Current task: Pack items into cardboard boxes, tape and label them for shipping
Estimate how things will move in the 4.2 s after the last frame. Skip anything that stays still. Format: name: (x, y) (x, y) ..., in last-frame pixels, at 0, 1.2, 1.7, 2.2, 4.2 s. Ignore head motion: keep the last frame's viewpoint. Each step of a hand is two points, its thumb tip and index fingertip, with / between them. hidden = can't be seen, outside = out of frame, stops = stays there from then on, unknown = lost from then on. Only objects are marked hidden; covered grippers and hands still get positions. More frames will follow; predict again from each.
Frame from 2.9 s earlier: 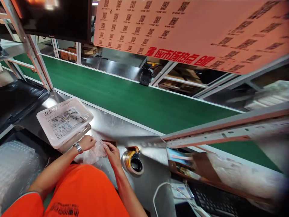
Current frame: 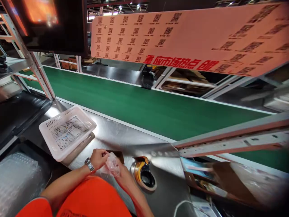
small brown cardboard box: (117, 157) (111, 158) (114, 158) (116, 157) (103, 160)
bubble-wrapped item: (112, 163) (124, 163) (118, 160) (116, 156) (104, 160)
left hand: (109, 156)/(111, 158) (118, 173)/(118, 154) unknown
right hand: (109, 169)/(107, 167) (120, 162)/(119, 161) (113, 160)/(114, 162) (118, 168)/(112, 162) (108, 170)/(109, 154)

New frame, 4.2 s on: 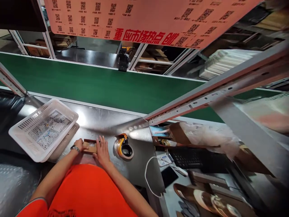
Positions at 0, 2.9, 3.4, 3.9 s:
small brown cardboard box: (90, 146) (95, 150) (95, 149) (97, 152)
yellow tape dispenser with tape roll: (124, 148) (106, 158) stops
left hand: (86, 149)/(82, 144) (90, 144)/(89, 143) (88, 153)/(91, 150) (94, 153)/(101, 148)
right hand: (95, 154)/(95, 140) (107, 165)/(104, 157) stops

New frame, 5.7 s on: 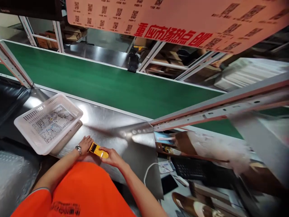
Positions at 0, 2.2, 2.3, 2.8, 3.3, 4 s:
small brown cardboard box: (92, 151) (95, 145) (98, 142) stops
yellow tape dispenser with tape roll: (99, 151) (123, 140) stops
white shipping label: hidden hidden hidden (60, 120) (87, 140) (127, 204)
left hand: (90, 154)/(94, 141) (59, 120)/(60, 116) (59, 120)/(60, 116) (60, 119)/(58, 117) (82, 136)/(81, 136) (130, 208)/(122, 191)
right hand: (102, 159)/(98, 150) (96, 149)/(100, 141) (98, 150)/(102, 142) (97, 148)/(102, 141) (90, 148)/(96, 140) (132, 213)/(123, 207)

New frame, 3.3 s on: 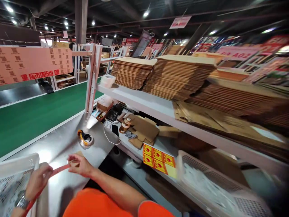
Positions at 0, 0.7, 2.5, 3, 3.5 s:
white shipping label: (60, 169) (111, 167) hidden hidden (104, 164)
label backing paper: hidden hidden (181, 169) (202, 169) hidden
left hand: (52, 172)/(52, 174) (112, 166)/(105, 165) unknown
right hand: (67, 171)/(67, 160) (115, 167)/(113, 172) (192, 167)/(188, 169) (184, 166)/(181, 170) (110, 166)/(108, 169)

